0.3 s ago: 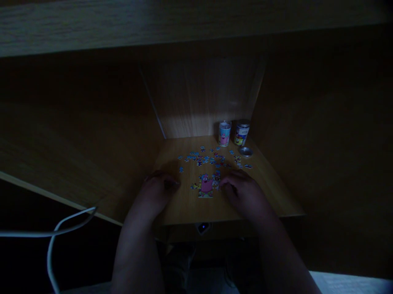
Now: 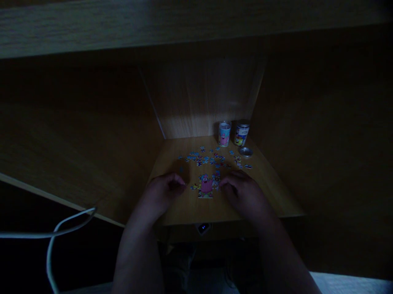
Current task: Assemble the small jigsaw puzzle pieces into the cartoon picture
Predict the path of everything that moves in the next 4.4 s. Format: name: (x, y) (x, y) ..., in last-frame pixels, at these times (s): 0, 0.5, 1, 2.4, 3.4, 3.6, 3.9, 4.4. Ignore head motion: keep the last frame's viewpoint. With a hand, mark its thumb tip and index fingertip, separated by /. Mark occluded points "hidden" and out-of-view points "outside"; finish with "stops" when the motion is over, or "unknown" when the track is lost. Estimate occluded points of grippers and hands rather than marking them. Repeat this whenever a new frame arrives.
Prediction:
small pale multicolored jigsaw piece: (186, 185) (214, 184) (215, 186) (213, 194) stops
left hand: (185, 186)/(185, 188) (215, 185)/(213, 181) (214, 184)/(212, 178) (206, 190)/(208, 190) (210, 195)/(212, 196) stops
right hand: (226, 184)/(220, 189) (217, 189)/(211, 180) (215, 191)/(214, 185) (215, 199)/(214, 193) (215, 197)/(215, 197) (216, 197)/(215, 197) stops

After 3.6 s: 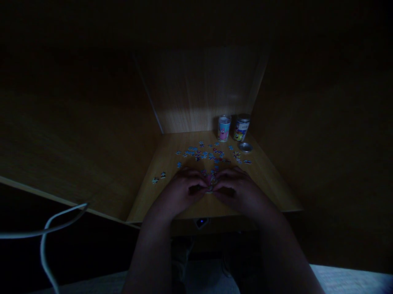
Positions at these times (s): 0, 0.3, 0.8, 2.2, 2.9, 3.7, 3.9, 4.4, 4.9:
small colorful jigsaw piece: (239, 162) (239, 162) (239, 162) (239, 162) hidden hidden hidden hidden (234, 169)
left hand: (210, 191)/(211, 191) (208, 190)/(211, 191) (208, 191)/(211, 192) (206, 185)/(210, 187) (187, 172)/(191, 171) (166, 177)/(170, 176) (168, 173)/(172, 174) (191, 173)/(195, 173) (193, 172)/(196, 172)
right hand: (215, 192)/(214, 192) (216, 192)/(214, 193) (217, 192)/(215, 193) (224, 179)/(218, 181) (233, 172)/(226, 173) (243, 173)/(237, 164) (245, 169)/(241, 165) (238, 170)/(239, 171) (237, 169)/(237, 172)

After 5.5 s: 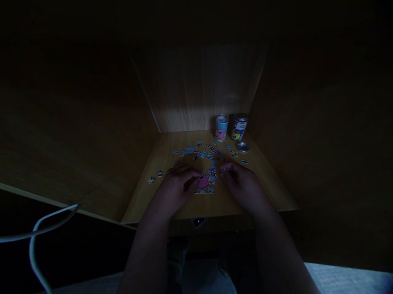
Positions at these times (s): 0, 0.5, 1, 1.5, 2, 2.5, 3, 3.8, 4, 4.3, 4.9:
small colorful jigsaw piece: (223, 171) (210, 180) (208, 181) (210, 181) (211, 182) stops
left hand: (200, 180)/(205, 179) (208, 190)/(209, 189) (207, 190)/(209, 188) (207, 190)/(209, 189) (207, 190)/(209, 189) (207, 190)/(208, 189) (212, 191)/(215, 187) stops
right hand: (224, 171)/(220, 171) (211, 181)/(207, 181) (212, 182)/(206, 182) (213, 182)/(206, 185) (220, 180)/(212, 185) (222, 179)/(213, 183) (222, 180)/(214, 185) (222, 179)/(214, 183) (223, 180)/(215, 184) (223, 178)/(215, 181) (234, 173)/(235, 155)

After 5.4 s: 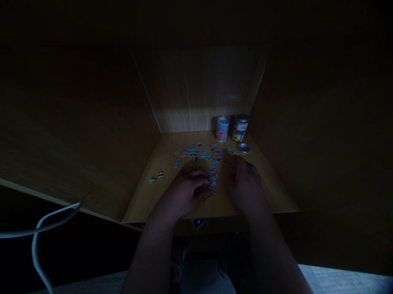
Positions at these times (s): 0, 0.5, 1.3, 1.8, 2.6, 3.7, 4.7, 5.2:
left hand: (212, 192)/(214, 188) (212, 192)/(214, 188) (212, 192)/(213, 188) (212, 191)/(213, 188) (205, 176)/(200, 160) (200, 174)/(203, 176) (201, 176)/(204, 178) (206, 180)/(210, 182)
right hand: (235, 177)/(233, 157) (234, 177)/(232, 159) (234, 178)/(231, 160) (235, 177)/(231, 159) (231, 176)/(230, 159) (201, 149)/(202, 150) (199, 152)/(204, 152) (200, 152)/(202, 152)

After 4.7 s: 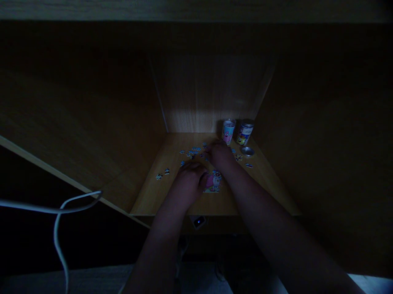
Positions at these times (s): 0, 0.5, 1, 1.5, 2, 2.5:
small blue patterned jigsaw piece: hidden (206, 151) (207, 148) (226, 180) (217, 179) (219, 179)
left hand: (206, 176)/(209, 177) (211, 179)/(214, 181) (214, 185)/(219, 185) (214, 185)/(222, 183) (214, 187)/(220, 188) (212, 187)/(221, 186)
right hand: (204, 153)/(208, 153) (205, 153)/(207, 152) (210, 149)/(208, 149) (229, 178)/(227, 181) (218, 184)/(217, 184) (222, 184)/(219, 185)

